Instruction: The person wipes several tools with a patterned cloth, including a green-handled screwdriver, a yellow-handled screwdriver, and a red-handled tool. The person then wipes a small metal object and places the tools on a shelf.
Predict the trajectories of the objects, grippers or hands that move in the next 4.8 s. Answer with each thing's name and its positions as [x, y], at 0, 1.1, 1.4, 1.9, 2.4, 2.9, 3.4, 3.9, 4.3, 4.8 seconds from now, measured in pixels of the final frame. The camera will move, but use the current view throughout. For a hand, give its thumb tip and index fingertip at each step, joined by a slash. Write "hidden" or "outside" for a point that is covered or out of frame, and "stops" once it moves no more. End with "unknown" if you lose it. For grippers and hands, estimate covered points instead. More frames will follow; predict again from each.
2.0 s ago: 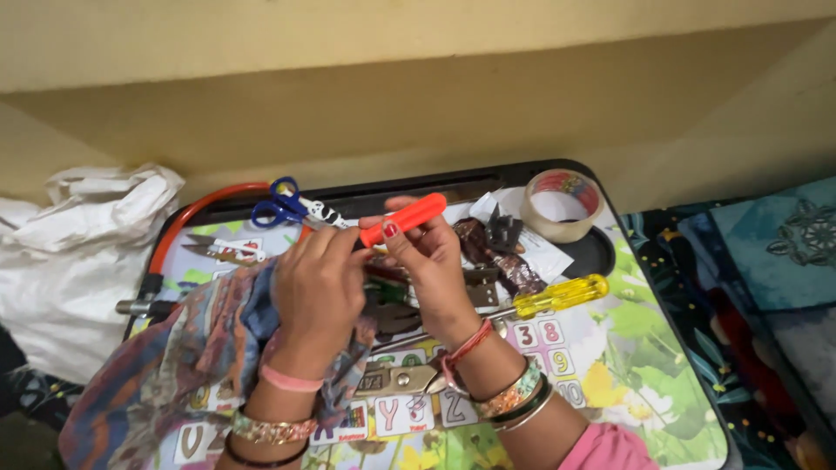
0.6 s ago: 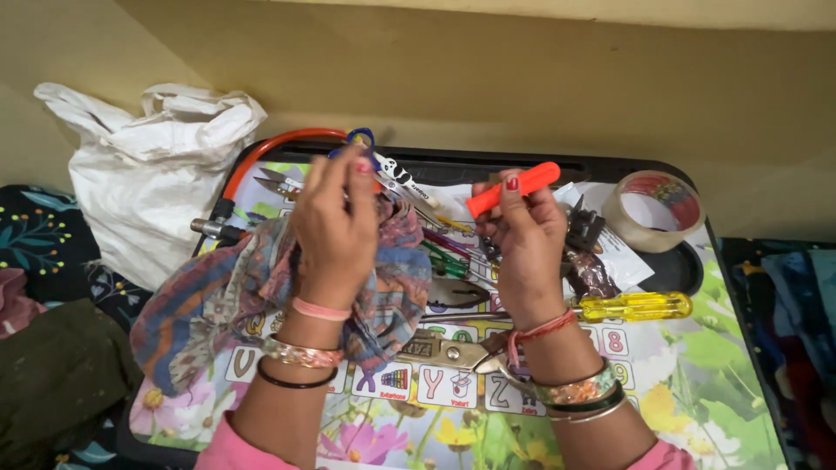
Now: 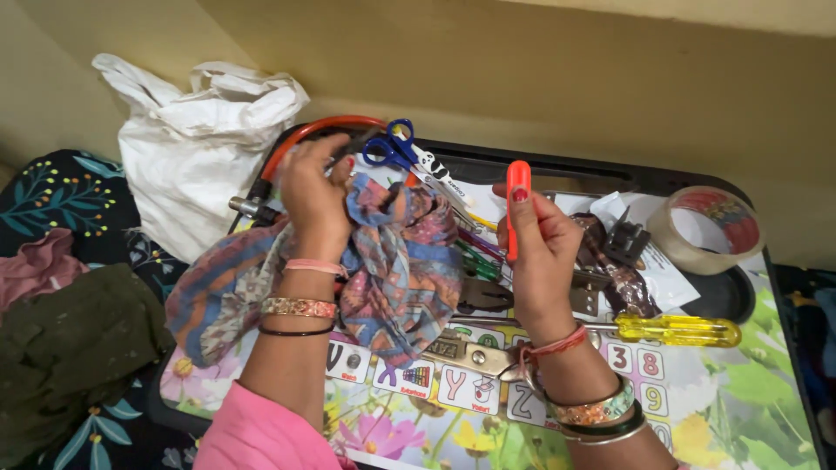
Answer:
orange-red plastic tool handle: [519, 206] [475, 224] [476, 221] [476, 221] [477, 220] [481, 227] [484, 193] hidden hidden hidden
blue and pink patterned cloth: [346, 268] [346, 258] [344, 263] [341, 274] [354, 272] [324, 293] [296, 311] [325, 234] [346, 219] [491, 212]
thin metal tool shaft with black grip: [350, 145] [388, 174] [387, 175] [390, 175] [398, 176] [392, 190] [384, 184] [376, 177] stops
left hand: [344, 161]/[342, 137] [375, 195]/[376, 167] [374, 194]/[375, 166] [375, 195]/[377, 170] [396, 161]/[384, 166] [424, 185]/[404, 184] [423, 159]/[410, 162] [482, 193]/[449, 146] [458, 177]/[454, 176] [483, 185]/[463, 168]
right hand: [520, 194]/[495, 193] [467, 224]/[457, 231] [471, 223]/[461, 234] [471, 223]/[463, 242] [473, 223]/[465, 246] [497, 221]/[477, 213] [488, 213]/[482, 198] [482, 228]/[471, 204] [465, 239]/[458, 198] [481, 221]/[465, 200]

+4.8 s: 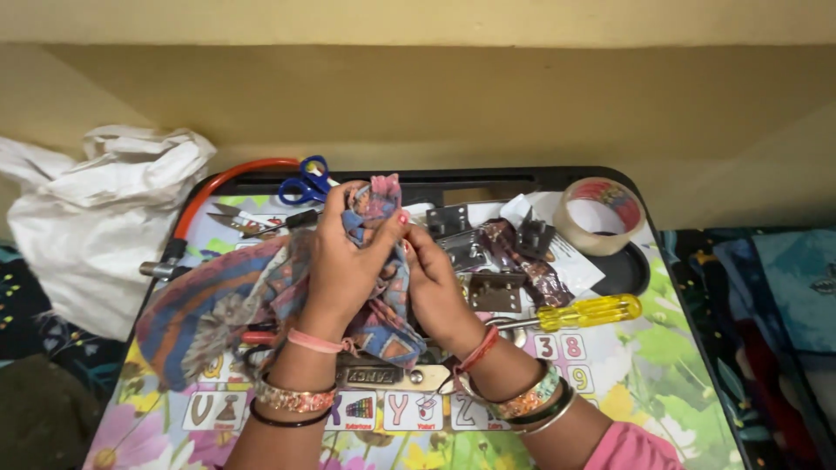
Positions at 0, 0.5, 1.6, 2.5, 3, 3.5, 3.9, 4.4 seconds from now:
orange-red plastic tool handle: hidden [391, 259] [410, 247] [404, 251] [399, 248] [405, 246] [398, 241] [368, 242]
blue and pink patterned cloth: [287, 287] [289, 293] [311, 289] [317, 299] [325, 300] [327, 303] [298, 297] [310, 297]
left hand: [390, 214]/[370, 201] [366, 204]/[358, 233] [390, 224]/[388, 210] [387, 229]/[383, 227] [383, 225]/[379, 225] [393, 231]/[387, 229] [357, 207]/[364, 200] [349, 205]/[359, 221]
right hand: [402, 245]/[384, 227] [409, 248]/[398, 271] [420, 239]/[396, 219] [414, 240]/[386, 236] [408, 243]/[382, 230] [413, 241]/[389, 230] [419, 240]/[392, 234] [390, 254]/[383, 250]

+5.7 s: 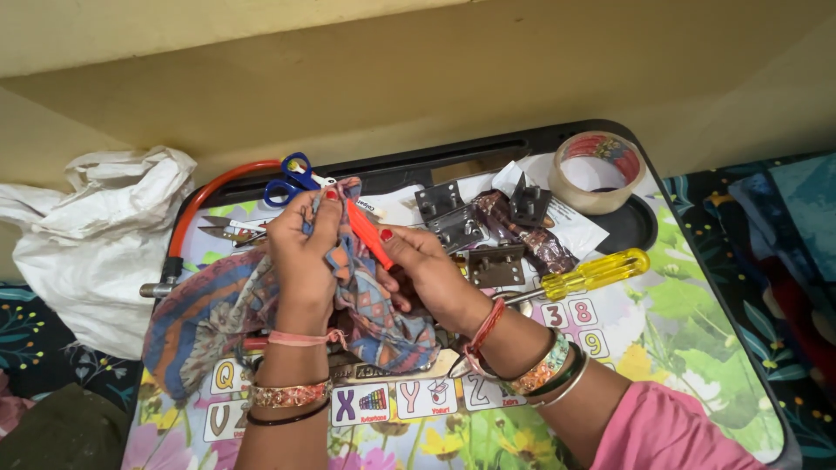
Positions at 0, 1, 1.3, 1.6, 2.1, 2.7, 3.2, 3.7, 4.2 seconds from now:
orange-red plastic tool handle: [368, 235] [360, 225] [374, 228] [349, 225] [384, 197] [418, 194] [413, 208] [418, 212] [410, 215]
blue and pink patterned cloth: [294, 298] [302, 294] [321, 300] [307, 300] [279, 281] [301, 310] [287, 316] [316, 319] [326, 323]
left hand: [335, 195]/[349, 188] [335, 197]/[336, 184] [362, 215]/[351, 184] [323, 195]/[328, 197] [193, 198]/[220, 194] [391, 232]/[386, 213] [380, 219]/[370, 207] [379, 222]/[389, 231] [386, 223]/[383, 241]
right hand: [385, 234]/[364, 250] [372, 241]/[367, 276] [376, 241]/[374, 265] [369, 251]/[373, 282] [403, 226]/[373, 223] [401, 230]/[399, 189] [421, 208]/[400, 198] [423, 207]/[404, 206] [405, 219]/[394, 222]

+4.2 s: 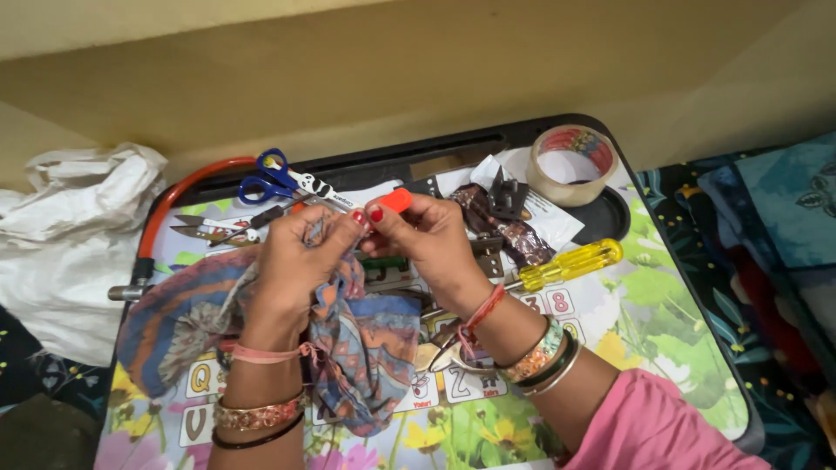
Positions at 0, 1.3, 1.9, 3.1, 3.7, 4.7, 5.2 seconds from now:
orange-red plastic tool handle: [385, 208] [381, 226] [375, 232] [352, 249] [365, 236] [384, 204] [378, 206]
blue and pink patterned cloth: [300, 320] [286, 323] [282, 321] [289, 324] [275, 322] [299, 286] [306, 291]
left hand: [361, 216]/[359, 235] [340, 234]/[343, 229] [338, 228]/[335, 243] [333, 210]/[347, 231] [324, 207]/[322, 234] [287, 194]/[275, 195] [328, 213]/[319, 209]
right hand: [380, 211]/[369, 215] [375, 229]/[369, 215] [370, 239]/[364, 223] [389, 249]/[351, 237] [365, 246]/[350, 225] [397, 212]/[382, 193] [392, 217]/[378, 193]

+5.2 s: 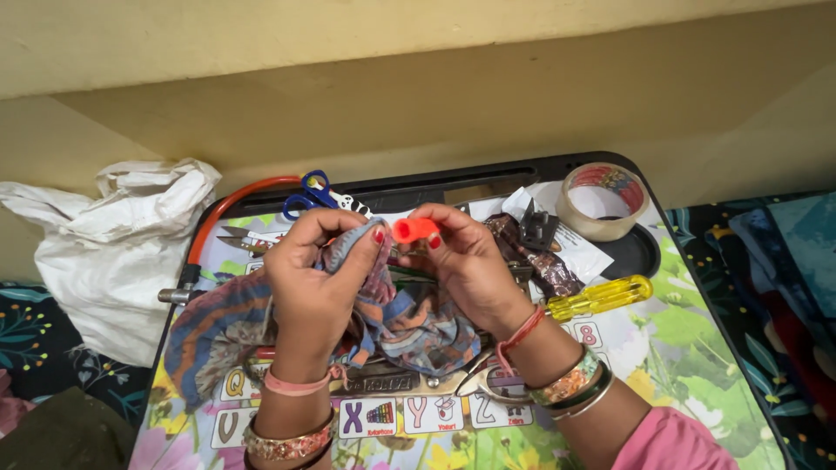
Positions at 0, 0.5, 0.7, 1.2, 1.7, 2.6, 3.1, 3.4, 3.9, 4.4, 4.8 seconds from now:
left hand: [372, 234]/[363, 230] [379, 231]/[381, 223] [379, 233]/[374, 216] [386, 246]/[388, 226] [374, 239]/[368, 232] [368, 232]/[359, 217] [374, 237]/[382, 232] [364, 234]/[361, 224] [375, 243]/[380, 222] [375, 257]/[380, 236] [368, 253]/[380, 234]

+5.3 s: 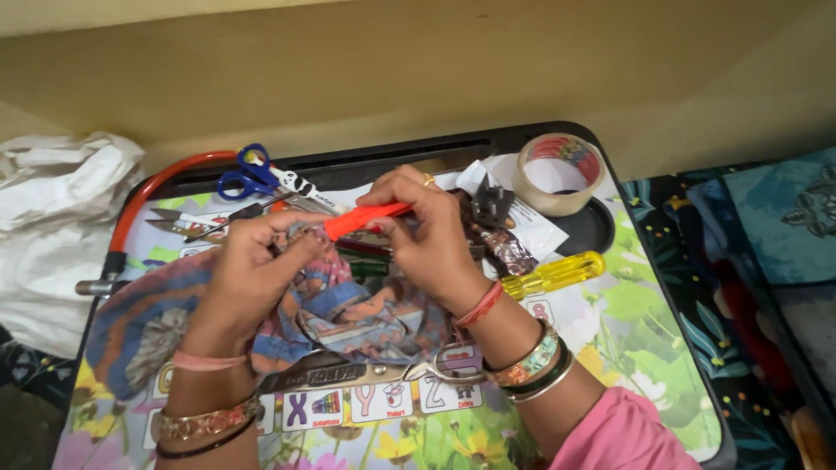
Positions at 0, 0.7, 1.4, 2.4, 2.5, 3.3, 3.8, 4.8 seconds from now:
orange-red plastic tool handle: [366, 218] [360, 219] [359, 213] [350, 228] [347, 233] hidden hidden [319, 248]
blue and pink patterned cloth: [287, 300] [276, 298] [281, 299] [282, 305] [279, 306] [223, 289] [227, 295] [220, 307]
left hand: [317, 237]/[331, 222] [313, 232]/[327, 216] [311, 227]/[324, 211] [318, 236]/[332, 229] [322, 239]/[335, 239] [393, 226]/[395, 184] [344, 197]/[340, 190] [295, 199]/[301, 213]
right hand: [380, 222]/[366, 202] [372, 228]/[365, 208] [364, 224]/[360, 189] [388, 229]/[360, 218] [385, 228]/[361, 223] [425, 192]/[358, 199] [362, 214]/[335, 230] [335, 238]/[331, 276]

